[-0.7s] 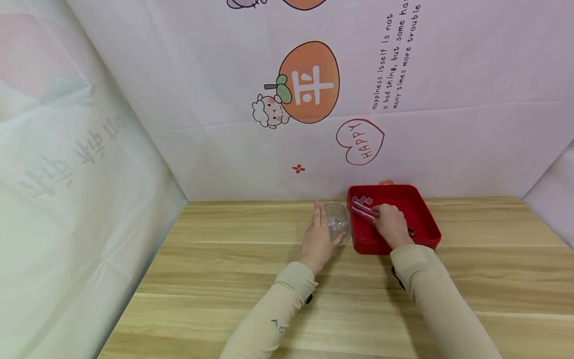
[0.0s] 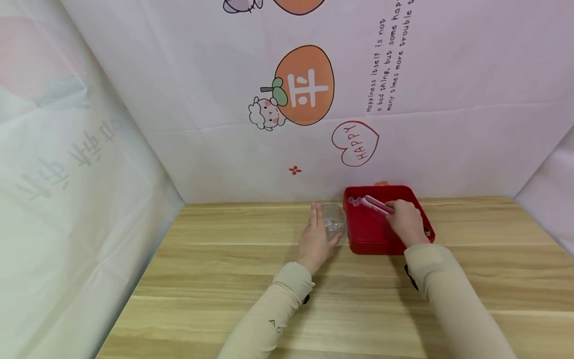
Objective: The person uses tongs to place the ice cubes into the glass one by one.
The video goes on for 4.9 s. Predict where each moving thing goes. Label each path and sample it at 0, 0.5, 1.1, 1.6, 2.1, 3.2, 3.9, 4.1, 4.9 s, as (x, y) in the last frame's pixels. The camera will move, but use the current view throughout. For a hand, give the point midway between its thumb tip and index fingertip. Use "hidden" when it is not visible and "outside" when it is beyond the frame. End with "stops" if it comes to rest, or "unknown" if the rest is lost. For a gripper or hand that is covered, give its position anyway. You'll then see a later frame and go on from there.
white plastic tongs: (377, 204) (385, 198) (377, 199) (356, 215) (354, 217) (366, 203) (377, 204) (377, 207) (373, 207)
clear ice cube: (364, 198) (369, 191) (358, 191) (336, 209) (334, 211) hidden hidden hidden hidden
right hand: (391, 210) (399, 204) (392, 207) (373, 220) (369, 223) (382, 208) (393, 208) (393, 212) (388, 213)

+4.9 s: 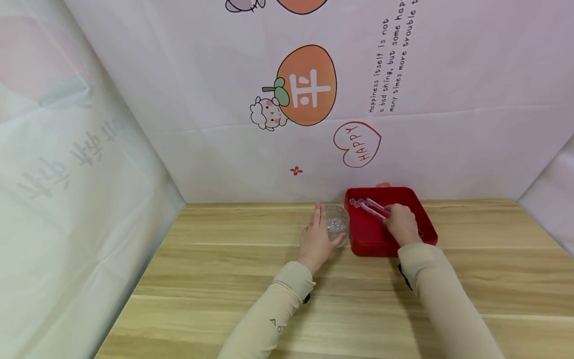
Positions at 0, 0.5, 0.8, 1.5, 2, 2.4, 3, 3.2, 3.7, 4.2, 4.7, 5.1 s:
white plastic tongs: (375, 208) (376, 209) (377, 210) (389, 204) (388, 198) (372, 206) (360, 220) (359, 220) (360, 220) (359, 221) (363, 211) (373, 200)
clear ice cube: (365, 202) (365, 202) (367, 204) (377, 197) (371, 189) (351, 199) (339, 213) (338, 213) (339, 213) hidden hidden hidden
right hand: (390, 214) (390, 215) (392, 214) (404, 211) (403, 205) (388, 214) (375, 227) (375, 227) (375, 227) (374, 228) (379, 217) (389, 207)

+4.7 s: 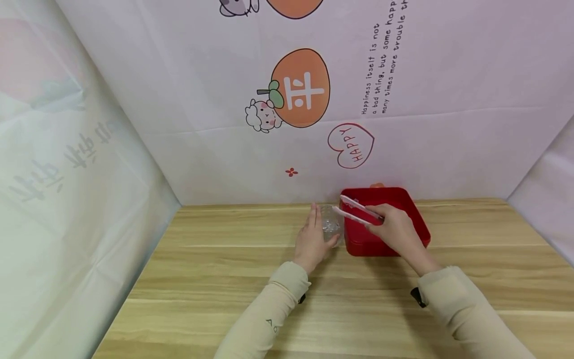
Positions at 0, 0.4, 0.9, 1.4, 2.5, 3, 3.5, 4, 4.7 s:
white plastic tongs: (357, 211) (367, 200) (368, 203) (364, 210) (359, 210) (358, 210) (361, 210) (369, 207) (383, 203)
clear ice cube: (351, 205) (351, 205) (351, 205) (351, 205) (351, 205) (347, 203) (349, 203) (357, 200) (368, 195)
right hand: (373, 217) (382, 207) (382, 209) (377, 216) (373, 216) (371, 217) (375, 216) (384, 212) (397, 210)

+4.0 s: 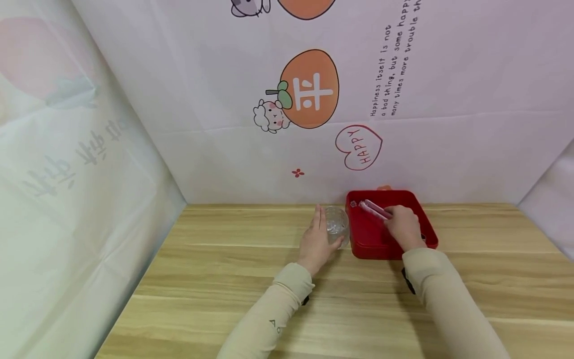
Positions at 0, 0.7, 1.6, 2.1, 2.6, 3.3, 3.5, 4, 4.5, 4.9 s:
white plastic tongs: (376, 209) (390, 206) (367, 211) (358, 222) (358, 223) (358, 222) (358, 222) (364, 209) (375, 199) (374, 204)
clear ice cube: (364, 202) (376, 198) (348, 202) (338, 215) (337, 216) hidden hidden hidden hidden hidden
right hand: (390, 215) (405, 213) (384, 219) (374, 229) (373, 230) (373, 230) (373, 229) (381, 217) (389, 206) (390, 209)

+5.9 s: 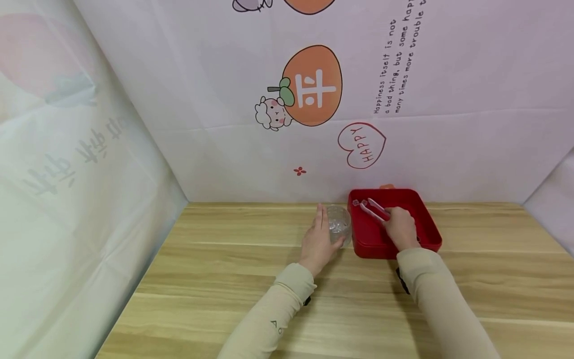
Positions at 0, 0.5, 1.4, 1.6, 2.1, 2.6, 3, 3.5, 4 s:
white plastic tongs: (375, 209) (372, 209) (375, 209) (379, 207) (387, 202) (385, 203) (371, 210) (362, 220) (362, 221)
clear ice cube: (364, 202) (363, 202) (366, 202) (369, 200) (373, 194) (367, 193) (351, 201) (341, 212) (341, 212)
right hand: (390, 216) (386, 214) (390, 214) (394, 213) (402, 209) (400, 211) (388, 218) (377, 228) (377, 228)

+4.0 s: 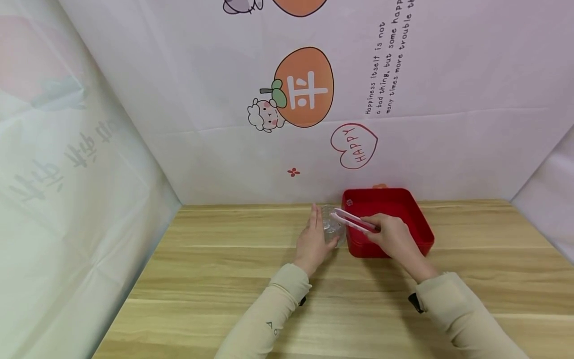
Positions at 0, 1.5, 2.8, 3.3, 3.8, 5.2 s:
white plastic tongs: (355, 220) (367, 197) (362, 209) (360, 209) (358, 209) (385, 203)
clear ice cube: (349, 202) (349, 202) (349, 202) (349, 202) (349, 202) (371, 195)
right hand: (370, 227) (382, 203) (376, 216) (373, 214) (371, 213) (400, 209)

